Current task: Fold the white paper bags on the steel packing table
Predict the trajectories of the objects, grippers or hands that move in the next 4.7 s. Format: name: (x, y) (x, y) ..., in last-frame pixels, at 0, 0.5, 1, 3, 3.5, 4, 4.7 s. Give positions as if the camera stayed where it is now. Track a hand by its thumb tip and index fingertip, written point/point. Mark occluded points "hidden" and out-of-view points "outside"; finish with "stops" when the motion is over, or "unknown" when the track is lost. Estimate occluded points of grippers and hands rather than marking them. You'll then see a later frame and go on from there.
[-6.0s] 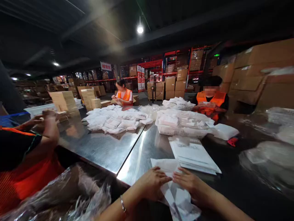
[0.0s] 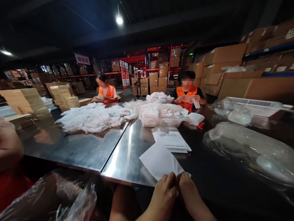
white paper bag: (162, 163) (155, 162) hidden (172, 170) (171, 178) (171, 187) (165, 189)
left hand: (175, 187)/(179, 187) (174, 168)/(175, 165) (154, 179)/(147, 164) (158, 181)/(154, 171) unknown
right hand: (183, 181)/(175, 184) (161, 166)/(155, 165) unknown

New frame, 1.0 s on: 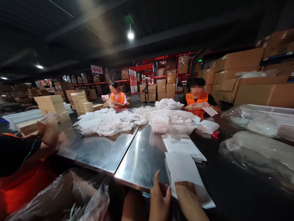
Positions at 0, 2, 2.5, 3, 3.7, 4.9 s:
white paper bag: hidden (186, 179) (185, 187) (185, 197) (180, 196) (167, 171)
left hand: (167, 186)/(159, 169) (172, 189)/(167, 178) unknown

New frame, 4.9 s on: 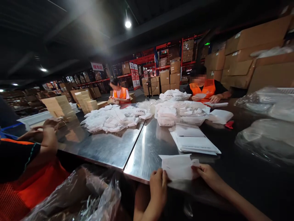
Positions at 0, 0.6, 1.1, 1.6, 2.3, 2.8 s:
left hand: (163, 170)/(166, 179) (161, 167)/(164, 171) (171, 160)/(173, 152) unknown
right hand: (191, 165)/(193, 174) (189, 165)/(196, 174) (186, 161)/(193, 170) (205, 175)/(196, 175) (196, 168)/(201, 182) (193, 162)/(196, 174)

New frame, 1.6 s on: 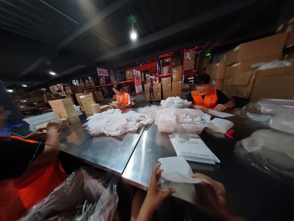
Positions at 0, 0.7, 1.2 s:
right hand: (202, 184)/(194, 183) (193, 175)/(199, 191) (191, 170)/(194, 183)

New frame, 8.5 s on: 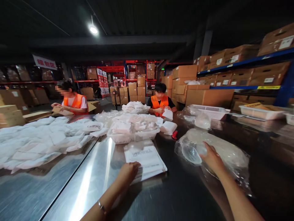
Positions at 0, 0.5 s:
right hand: (201, 153)/(205, 142) (187, 157)/(181, 155)

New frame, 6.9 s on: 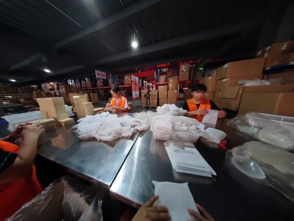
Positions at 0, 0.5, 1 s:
white paper bag: (175, 200) (175, 204) (175, 208)

